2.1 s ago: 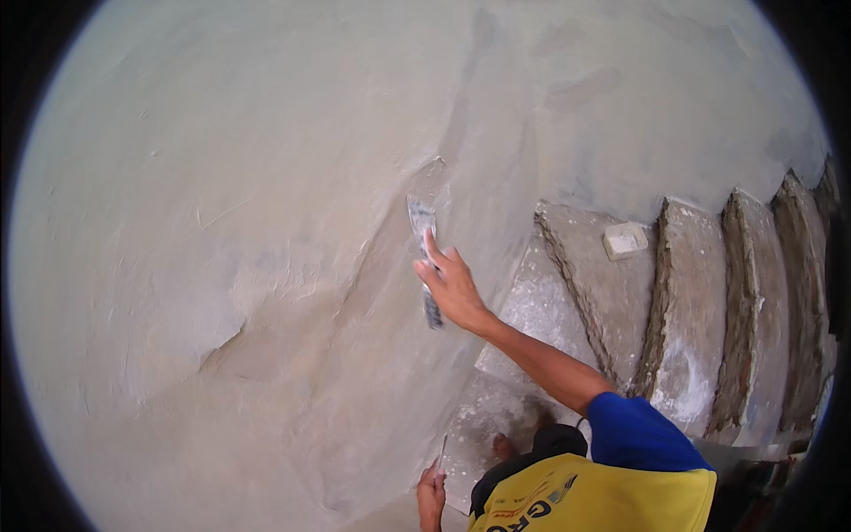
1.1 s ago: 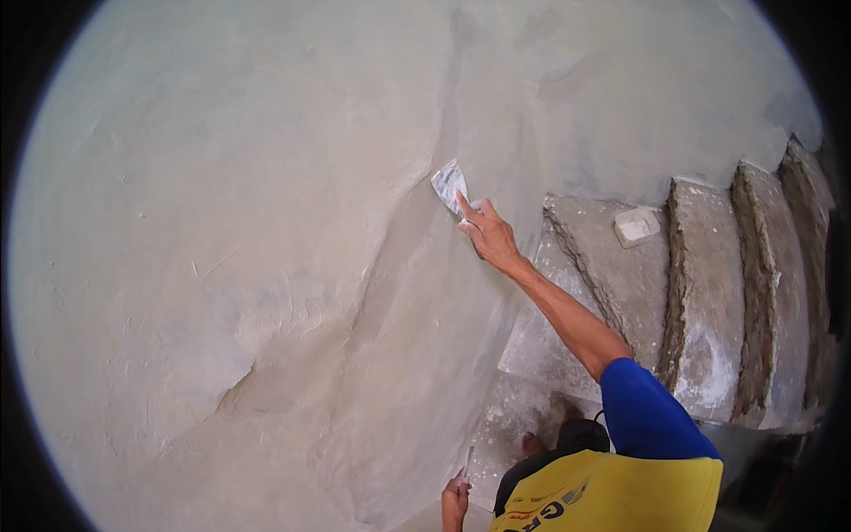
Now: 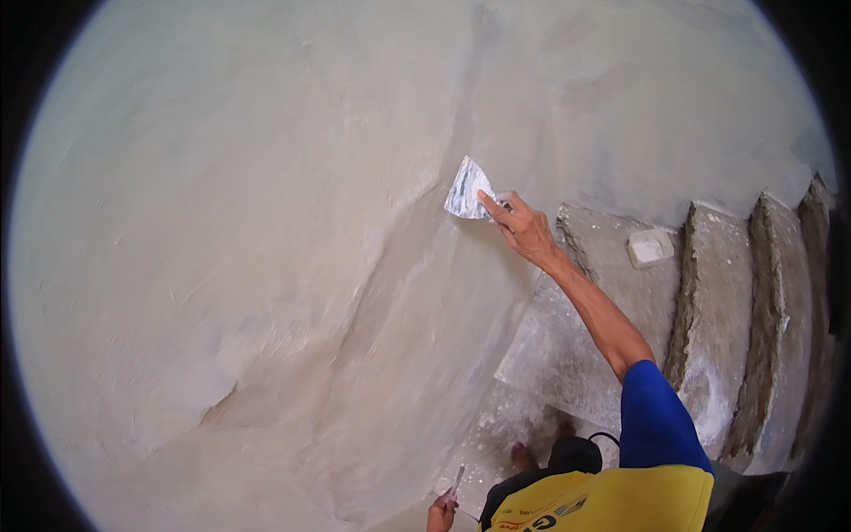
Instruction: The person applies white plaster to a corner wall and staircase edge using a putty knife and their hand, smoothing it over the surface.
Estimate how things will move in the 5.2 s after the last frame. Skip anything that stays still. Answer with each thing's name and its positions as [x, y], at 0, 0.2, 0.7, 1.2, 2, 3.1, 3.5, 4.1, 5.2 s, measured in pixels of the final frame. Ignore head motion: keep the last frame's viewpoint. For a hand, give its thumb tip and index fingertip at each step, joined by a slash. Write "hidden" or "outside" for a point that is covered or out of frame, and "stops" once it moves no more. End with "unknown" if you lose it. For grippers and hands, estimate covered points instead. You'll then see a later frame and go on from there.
wide putty knife: [489, 203] [487, 199] [478, 228] [478, 228] [454, 250] [511, 357] [494, 382] [500, 394] [434, 298]
narrow putty knife: [452, 492] [457, 499] [459, 486] [457, 491] [451, 498] [434, 435] [430, 449] [438, 438] [439, 467]
left hand: [454, 494]/[455, 487] [452, 502]/[459, 495] [460, 492]/[458, 485] [459, 494]/[457, 489] [452, 502]/[452, 495] [429, 438]/[442, 436] [426, 448]/[441, 447] [432, 445]/[444, 446] [439, 477]/[438, 461]
right hand: [499, 222]/[481, 192] [493, 217]/[477, 188] [469, 239]/[473, 207] [473, 235]/[477, 210] [457, 271]/[445, 233] [519, 381]/[501, 360] [515, 385]/[488, 376] [491, 388]/[509, 400] [436, 314]/[421, 284]

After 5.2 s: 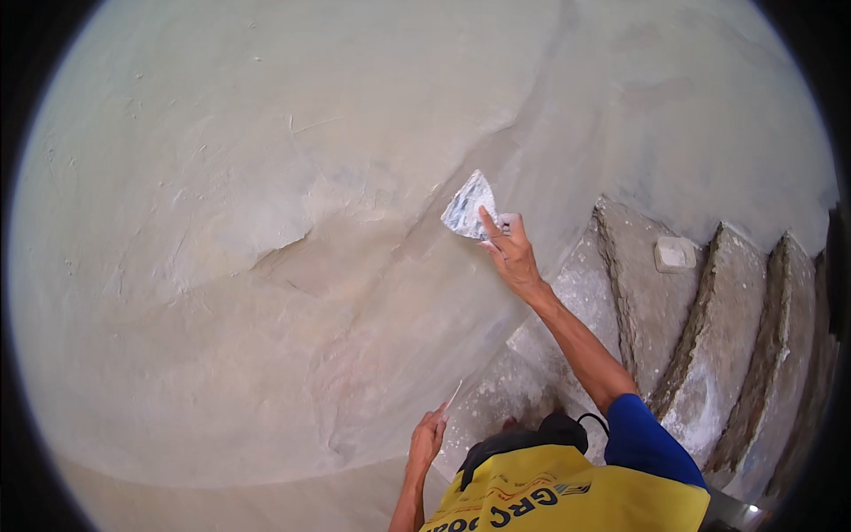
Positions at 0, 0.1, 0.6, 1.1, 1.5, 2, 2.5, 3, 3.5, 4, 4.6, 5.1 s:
wide putty knife: [485, 226] [479, 226] [496, 220] [502, 232] [465, 275] [465, 289] [481, 322] [462, 373] [417, 432] [412, 433] [408, 438] [403, 437]
narrow putty knife: [445, 407] [440, 409] [436, 427] [429, 429] [433, 433] [430, 427] [438, 401] [463, 412] [426, 457] [420, 458] [415, 465] [410, 461]
left hand: [443, 417]/[445, 400] [439, 423]/[439, 407] [436, 437]/[438, 424] [428, 439]/[427, 429] [432, 441]/[431, 430] [431, 435]/[430, 427] [460, 402]/[455, 397] [493, 400]/[486, 395] [452, 450]/[443, 450] [443, 454]/[436, 452] [439, 461]/[430, 459] [433, 458]/[426, 454]
right hand: [482, 244]/[478, 208] [480, 251]/[473, 218] [488, 225]/[499, 192] [497, 253]/[500, 216] [471, 286]/[471, 248] [466, 303]/[462, 265] [481, 332]/[471, 325] [534, 200]/[540, 177] [480, 214]/[498, 172] [477, 208]/[494, 164] [451, 208]/[471, 161] [425, 269]/[426, 229]

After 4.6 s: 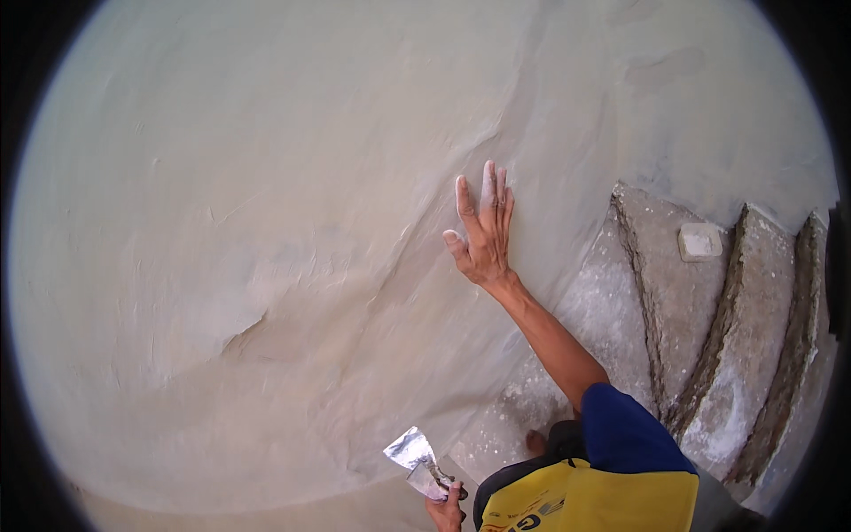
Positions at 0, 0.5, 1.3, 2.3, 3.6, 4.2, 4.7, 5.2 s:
wide putty knife: [425, 463] [421, 461] [490, 412] [597, 391] [595, 385] [678, 294] [690, 255] [691, 266]
narrow putty knife: [432, 488] [428, 484] [472, 445] [528, 434] [553, 394] [674, 299] [692, 254] [695, 267]
left hand: [456, 484]/[448, 481] [451, 481]/[444, 476] [488, 450]/[483, 444] [529, 439]/[533, 436] [552, 395]/[559, 395] [625, 320]/[622, 318] [523, 425]/[520, 429] [550, 410]/[547, 413]
right hand: [437, 246]/[454, 189] [420, 309]/[414, 270] [516, 419]/[519, 424] [595, 388]/[595, 400] [598, 389]/[590, 399] [675, 295]/[672, 301] [698, 249]/[691, 259] [704, 267]/[700, 272]

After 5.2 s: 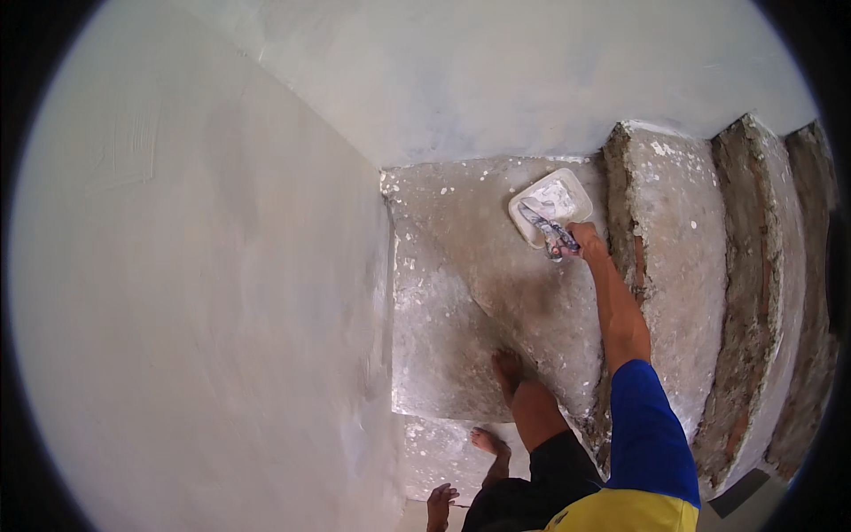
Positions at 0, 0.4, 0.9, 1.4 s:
wide putty knife: [545, 230] [526, 307] [542, 463] [525, 514]
narrow putty knife: [552, 229] [537, 304] [556, 464] [538, 516]
white plastic plaster tub: [551, 207] [540, 285] [566, 456] [553, 512]
left hand: [448, 488]/[449, 483] [429, 483]/[432, 477] [403, 482]/[402, 477] [426, 498]/[427, 487]
right hand: [566, 224]/[563, 231] [556, 307]/[549, 312] [567, 469]/[560, 467] [546, 522]/[539, 518]

